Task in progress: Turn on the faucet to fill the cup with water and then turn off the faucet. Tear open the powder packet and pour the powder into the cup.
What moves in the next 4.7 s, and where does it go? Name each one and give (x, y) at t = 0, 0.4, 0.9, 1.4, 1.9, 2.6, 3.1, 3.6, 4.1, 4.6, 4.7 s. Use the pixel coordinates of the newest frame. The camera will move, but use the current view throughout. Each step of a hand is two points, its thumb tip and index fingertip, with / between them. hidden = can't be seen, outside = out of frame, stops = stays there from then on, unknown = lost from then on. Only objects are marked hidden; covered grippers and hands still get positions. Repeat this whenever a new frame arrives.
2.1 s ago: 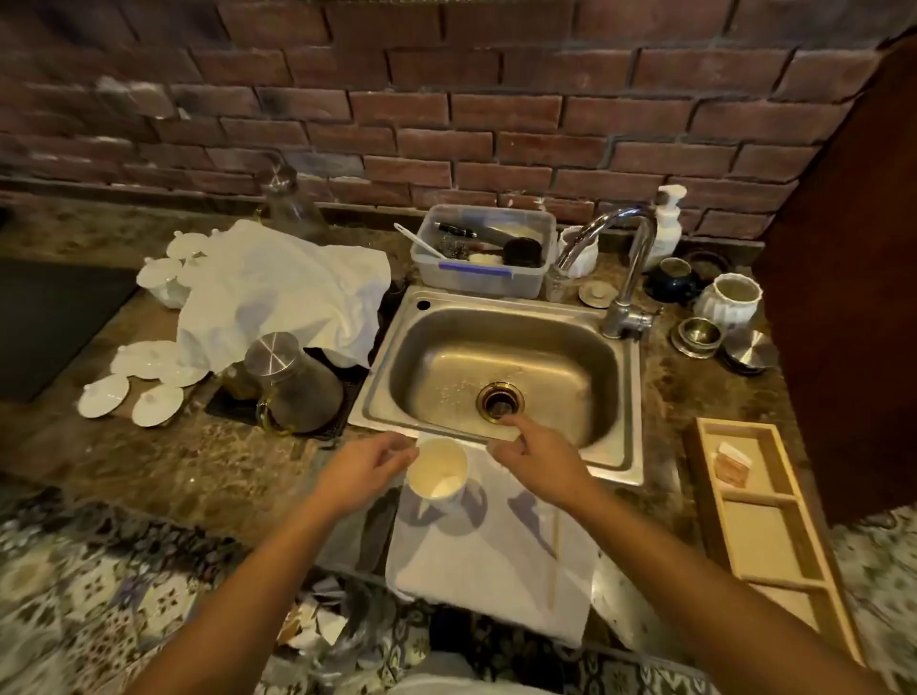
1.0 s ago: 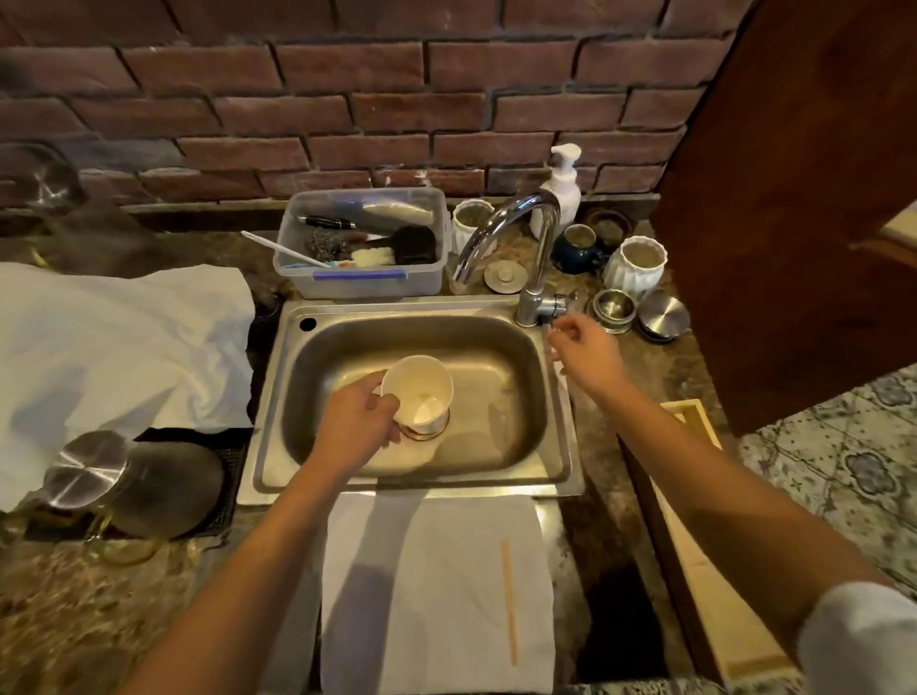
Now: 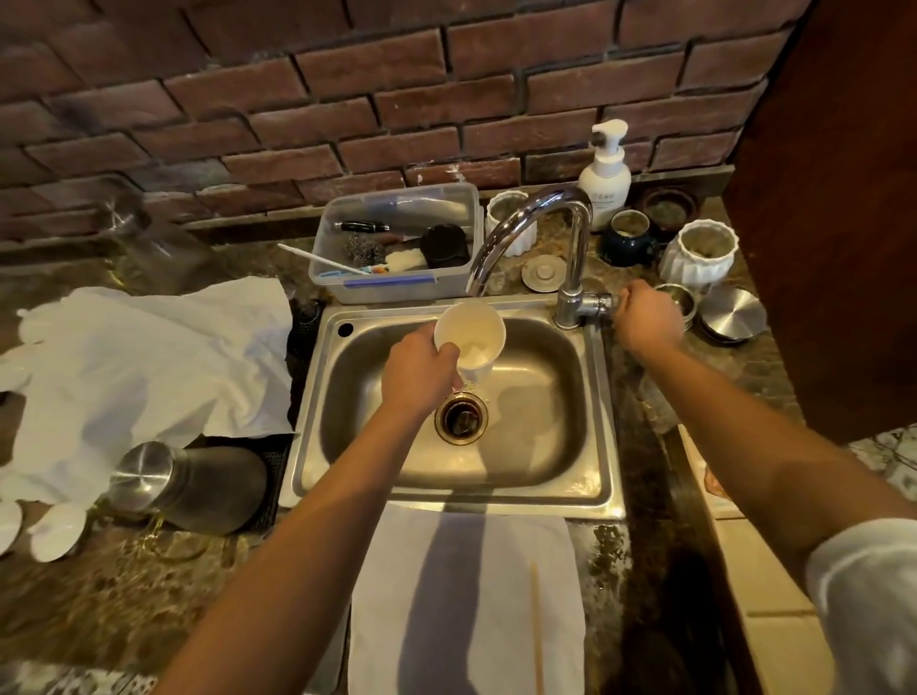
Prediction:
white cup: (470, 337) (466, 341) (465, 342) (455, 350) (440, 445) (451, 571) stops
orange and white powder packet: (715, 484) (715, 484) (715, 484) (715, 484) (715, 484) (715, 484) (715, 484) (715, 484) (733, 479) stops
left hand: (450, 348)/(451, 332) (446, 349)/(445, 323) (443, 349)/(441, 321) (428, 363)/(427, 330) (405, 457)/(418, 414) (415, 587)/(423, 540) (442, 500)/(453, 479) (723, 470)/(724, 478) (721, 474)/(718, 489) (718, 466)/(736, 497) (717, 465)/(737, 495)
right hand: (629, 291)/(634, 301) (637, 293)/(638, 302) (634, 291)/(631, 305) (618, 302)/(635, 303) (573, 340)/(590, 322) (641, 470)/(635, 447) (757, 515)/(745, 489) (763, 475)/(761, 457) (767, 480)/(765, 467) (777, 464)/(763, 462) (776, 463)/(761, 462)

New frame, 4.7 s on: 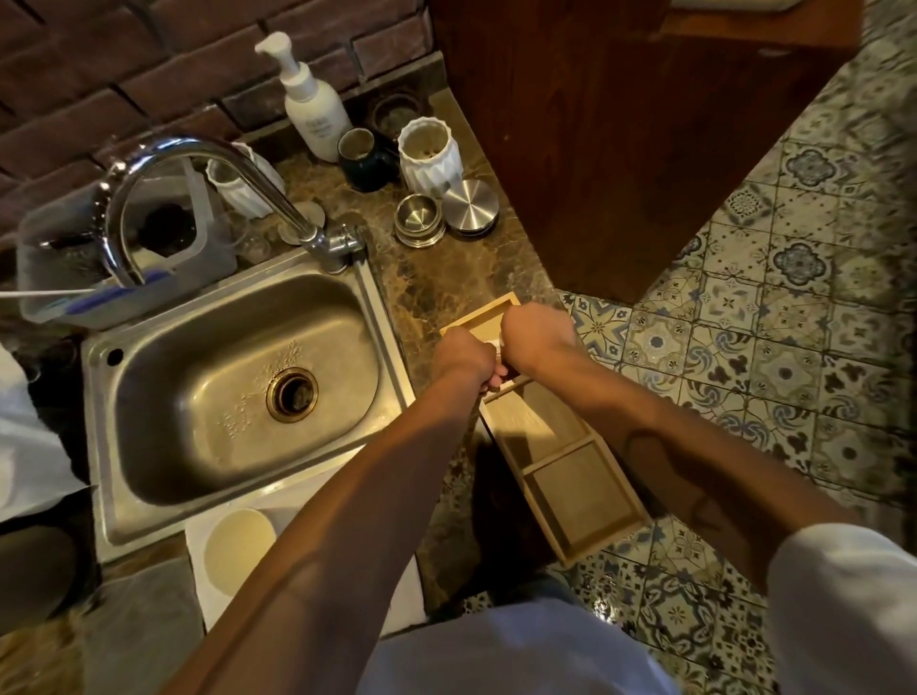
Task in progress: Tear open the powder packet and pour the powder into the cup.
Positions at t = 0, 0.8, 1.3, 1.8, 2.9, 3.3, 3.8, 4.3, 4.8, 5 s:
orange and white powder packet: (502, 358) (457, 344) (262, 467) (103, 603) (78, 679) (77, 691) (127, 687) (120, 682) (124, 687) (102, 671)
left hand: (482, 352)/(498, 372) (446, 329)/(452, 322) (237, 460)/(247, 448) (69, 584)/(80, 569) (55, 670)/(75, 672) (52, 662)/(71, 682) (118, 644)/(129, 669) (112, 638)/(127, 665) (105, 645)/(113, 676) (85, 671)/(102, 685)
right hand: (522, 331)/(516, 335) (463, 333)/(466, 331) (254, 454)/(257, 439) (70, 616)/(91, 607) (70, 673)/(76, 662) (57, 685)/(92, 689) (108, 673)/(122, 684) (102, 676)/(126, 662) (137, 668)/(152, 690) (133, 657)/(153, 668)

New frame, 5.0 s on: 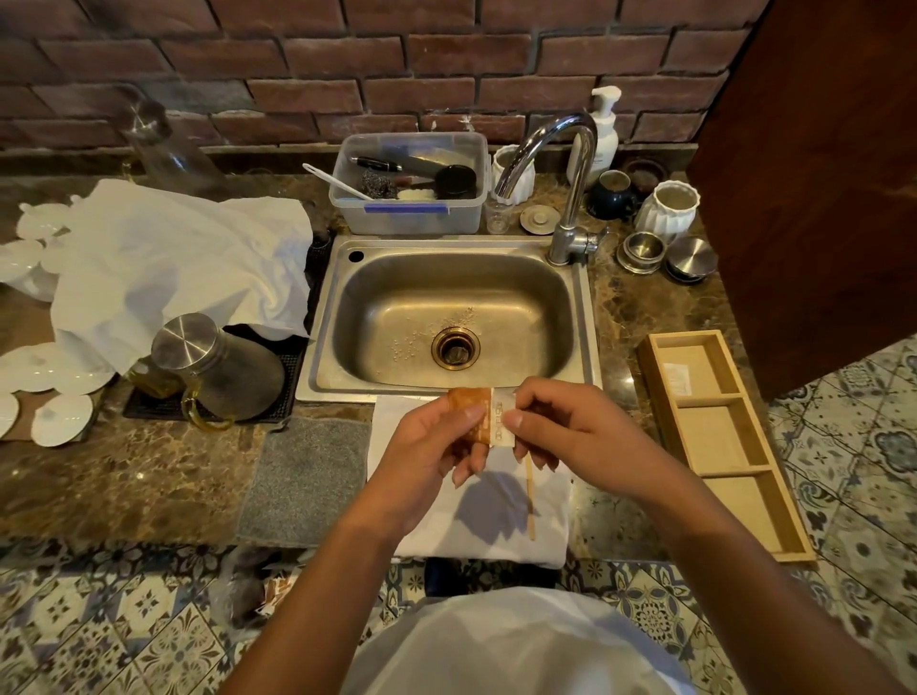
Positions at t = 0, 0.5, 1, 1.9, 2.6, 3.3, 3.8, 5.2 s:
orange and white powder packet: (476, 417) (480, 433) (480, 431) (478, 428) (464, 408) (469, 443) (488, 442) (480, 447)
white packet top strip: hidden hidden hidden hidden (564, 405) (610, 487) (607, 479) (607, 479)
left hand: (482, 406)/(493, 420) (494, 424)/(504, 441) (489, 418)/(500, 433) (493, 430)/(493, 458) (466, 399)/(481, 430) (468, 438)/(476, 447) (478, 438)/(485, 444) (465, 435)/(467, 470)
right hand: (509, 415)/(515, 430) (505, 432)/(511, 447) (518, 422)/(514, 438) (509, 440)/(511, 450) (560, 417)/(566, 422) (614, 474)/(628, 480) (492, 465)/(496, 480) (488, 442)/(482, 471)

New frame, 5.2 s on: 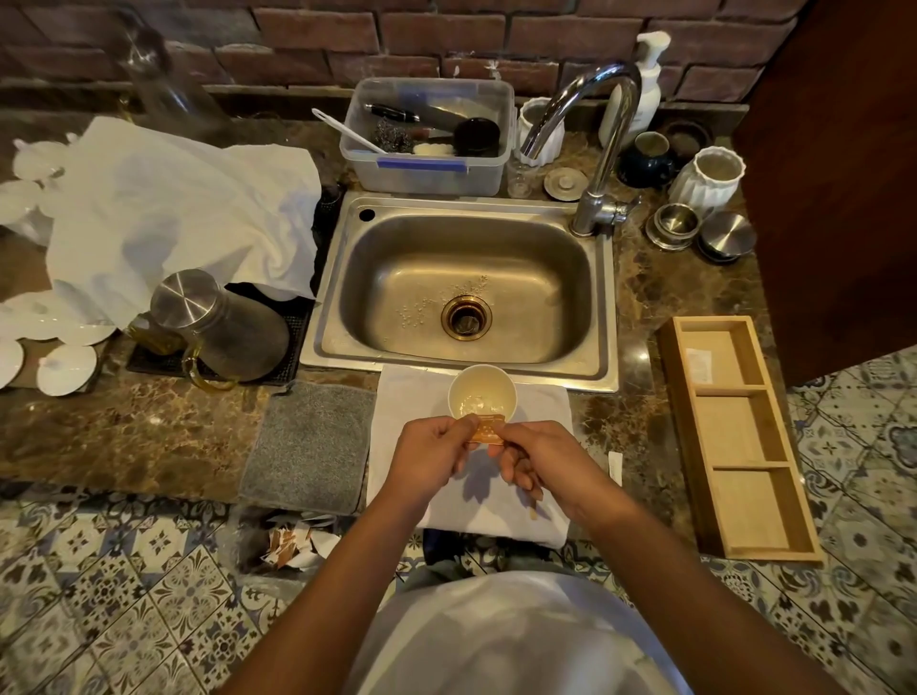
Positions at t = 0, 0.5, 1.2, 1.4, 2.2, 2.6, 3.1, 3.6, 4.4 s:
orange and white powder packet: (487, 428) (487, 428) (489, 423) (486, 423) (482, 432) (486, 429) (490, 435) (550, 440) (625, 493)
left hand: (473, 414)/(472, 451) (468, 421)/(470, 449) (473, 422)/(477, 445) (468, 420)/(474, 443) (475, 425)/(473, 452) (474, 423)/(476, 451) (477, 430)/(477, 459) (536, 445)/(537, 470) (622, 494)/(608, 508)
right hand: (496, 423)/(488, 454) (499, 420)/(491, 451) (503, 415)/(503, 442) (500, 419)/(500, 448) (489, 428)/(494, 454) (495, 422)/(496, 445) (497, 424)/(498, 449) (564, 449)/(566, 471) (637, 502)/(642, 527)

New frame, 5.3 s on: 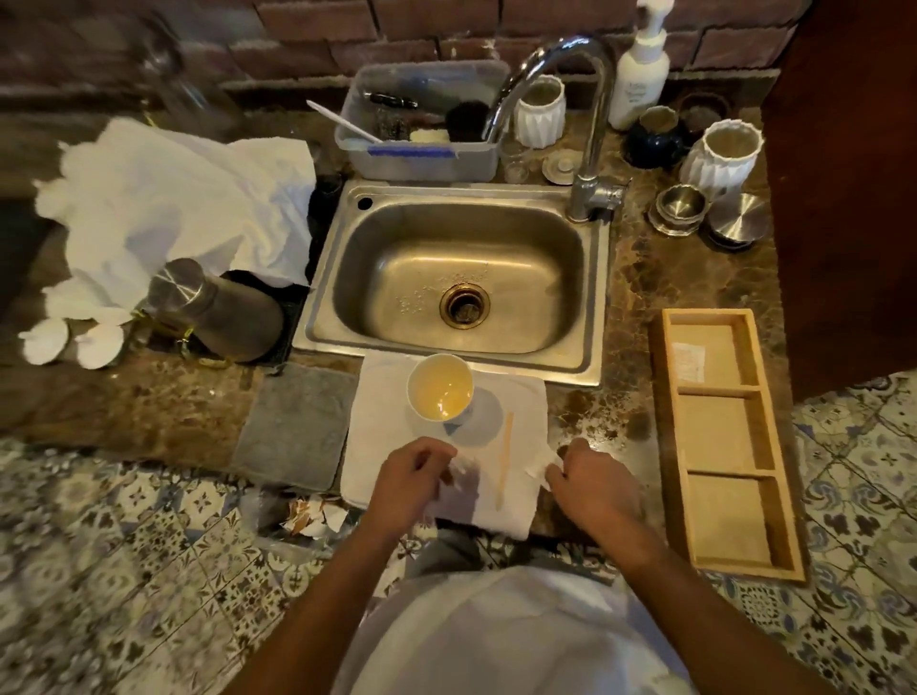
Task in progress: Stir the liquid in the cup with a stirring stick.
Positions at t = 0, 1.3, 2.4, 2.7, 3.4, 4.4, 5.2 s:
orange and white powder packet: (545, 466) hidden hidden hidden hidden (502, 471) (502, 471)
wooden stirring stick: (504, 460) (498, 439) (447, 402) (448, 395) hidden (435, 399) (442, 396)
left hand: (440, 452)/(455, 459) (411, 386)/(407, 406) stops
right hand: (553, 456)/(568, 452) (490, 447)/(498, 455) (446, 398)/(441, 391) (439, 378)/(444, 377) (441, 389)/(446, 388) (449, 389)/(455, 382) (452, 384)/(454, 368)

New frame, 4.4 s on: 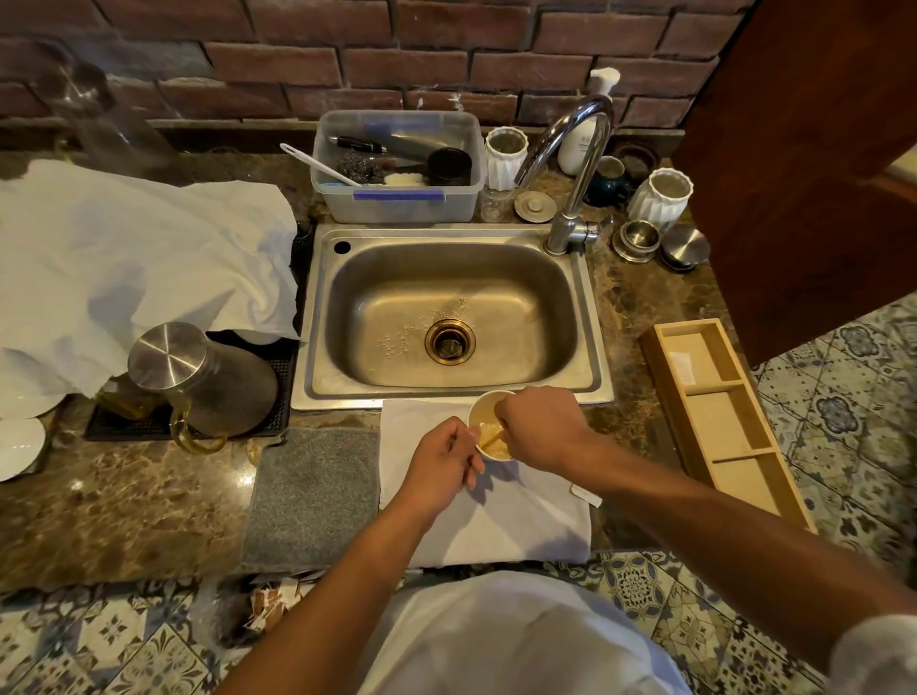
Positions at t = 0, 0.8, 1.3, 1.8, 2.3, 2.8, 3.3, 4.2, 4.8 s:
wooden stirring stick: (494, 437) (502, 433) hidden hidden hidden hidden hidden hidden (591, 413)
right hand: (510, 425)/(509, 417) (513, 419)/(505, 403) (510, 423)/(510, 404) (519, 425)/(519, 413) (512, 423)/(512, 413) (513, 430)/(510, 416) (510, 426)/(508, 418) (510, 428)/(506, 423) (628, 439)/(608, 445)

